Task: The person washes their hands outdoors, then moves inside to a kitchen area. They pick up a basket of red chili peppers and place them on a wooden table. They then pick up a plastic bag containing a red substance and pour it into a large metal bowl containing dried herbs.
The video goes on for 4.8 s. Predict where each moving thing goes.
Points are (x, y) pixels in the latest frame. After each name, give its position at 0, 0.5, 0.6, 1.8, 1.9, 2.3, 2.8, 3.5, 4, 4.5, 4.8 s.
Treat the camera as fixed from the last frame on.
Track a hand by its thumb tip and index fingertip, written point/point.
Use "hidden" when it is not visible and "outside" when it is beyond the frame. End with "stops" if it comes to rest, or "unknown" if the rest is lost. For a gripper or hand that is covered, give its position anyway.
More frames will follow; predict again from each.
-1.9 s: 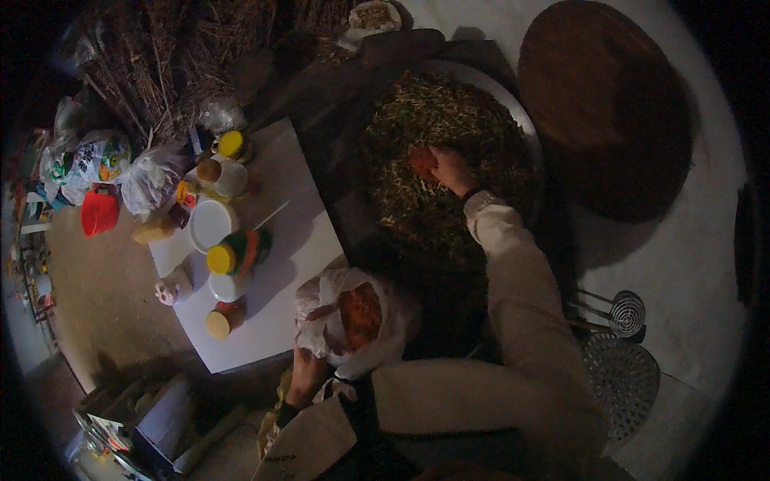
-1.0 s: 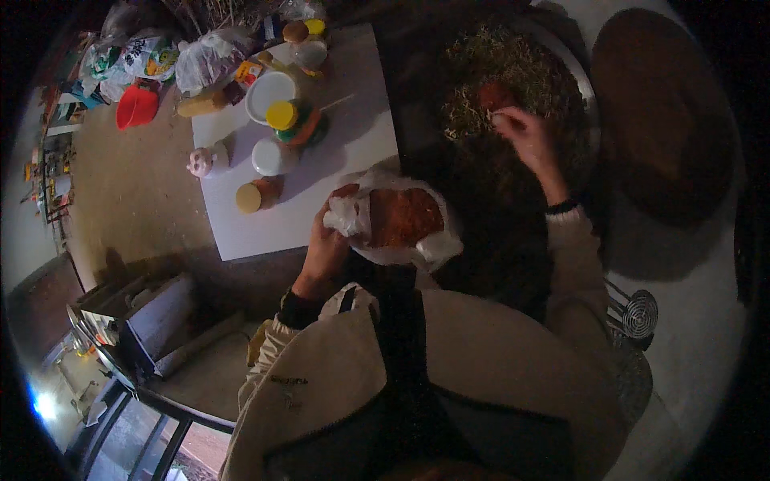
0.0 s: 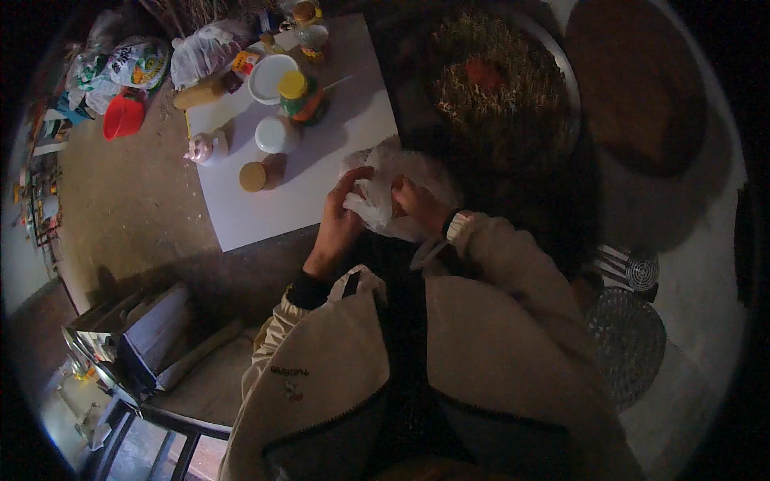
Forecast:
translucent plastic bag of red seasoning: (397, 192) (406, 191) (408, 191) (411, 191) (410, 188) (409, 187) (407, 186) (415, 187) (427, 178) (414, 189) (413, 192)
left hand: (369, 202)/(373, 174) (370, 198)/(380, 173) (368, 197)/(381, 172) (370, 195)/(380, 167) (370, 191)/(378, 165) (369, 190)/(371, 163) (367, 194)/(367, 163) (370, 192)/(368, 174) (402, 198)/(391, 170) (374, 203)/(366, 176) (372, 206)/(366, 178)
right hand: (390, 199)/(388, 188) (419, 191)/(409, 180) (420, 190)/(410, 179) (411, 180)/(402, 170) (414, 185)/(404, 171) (422, 182)/(411, 165) (433, 188)/(418, 177) (526, 77)/(528, 75) (518, 80)/(520, 71) (520, 100)/(526, 85) (546, 84)/(525, 77)

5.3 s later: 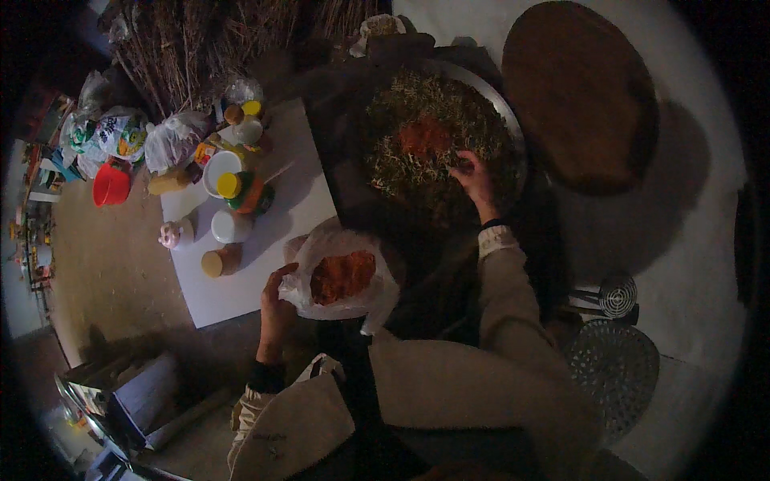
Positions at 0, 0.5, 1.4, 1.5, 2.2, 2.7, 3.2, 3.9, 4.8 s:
translucent plastic bag of red seasoning: (342, 275) (342, 274) (335, 269) (335, 267) (340, 270) (334, 283) (330, 295) (209, 383) (104, 359)
left hand: (293, 296)/(297, 267) (304, 304)/(300, 273) (305, 294)/(301, 278) (306, 291)/(303, 276) (308, 297)/(318, 275) (361, 335)/(377, 304) (337, 312)/(347, 290) (191, 414)/(183, 395) (112, 376)/(106, 367)
right hand: (459, 166)/(464, 152) (380, 164)/(375, 156) (382, 171)/(385, 172) (380, 170)/(380, 167) (447, 159)/(433, 158) (463, 176)/(448, 170) (451, 177)/(441, 172) (312, 297)/(314, 304) (139, 300)/(145, 301)

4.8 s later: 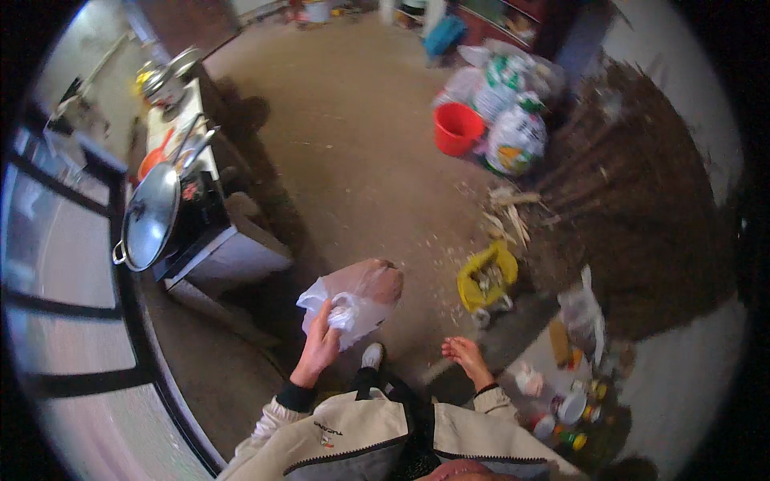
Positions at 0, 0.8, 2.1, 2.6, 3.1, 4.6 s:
translucent plastic bag of red seasoning: (353, 301) (352, 101) (438, 13) (417, 29) (446, 67) hidden
left hand: (334, 326)/(336, 301) (326, 96)/(333, 85) outside (421, 25)/(423, 26) (437, 60)/(438, 61) (389, 53)/(388, 53)
right hand: (451, 339)/(446, 340) (465, 186)/(461, 190) (473, 131)/(472, 135) (435, 103)/(434, 108) (417, 96)/(415, 101) (304, 22)/(304, 25)

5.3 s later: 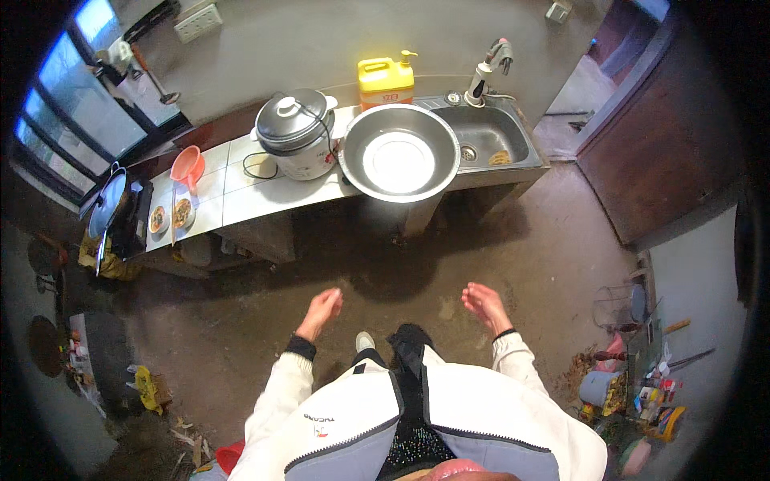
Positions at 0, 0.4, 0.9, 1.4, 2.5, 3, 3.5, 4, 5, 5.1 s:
large stainless steel basin: (398, 153) (406, 142) (411, 145) (386, 180) (114, 339) (80, 326) (62, 297) (56, 280) (84, 267) (83, 267)
left hand: (337, 293)/(340, 296) (368, 194)/(371, 199) (383, 208)/(381, 209) (379, 251)/(377, 246) (152, 375)/(156, 374) (106, 354)/(108, 353) (81, 320)/(84, 321) (67, 297)/(70, 296) (68, 291)/(71, 296) (68, 290)/(71, 295)
right hand: (470, 289)/(467, 284) (452, 181)/(450, 184) (453, 186)/(452, 187) (461, 211)/(461, 212) (165, 310)/(166, 311) (112, 307)/(115, 309) (83, 280)/(86, 282) (77, 265)/(78, 265) (95, 255)/(97, 252) (94, 256)/(96, 253)

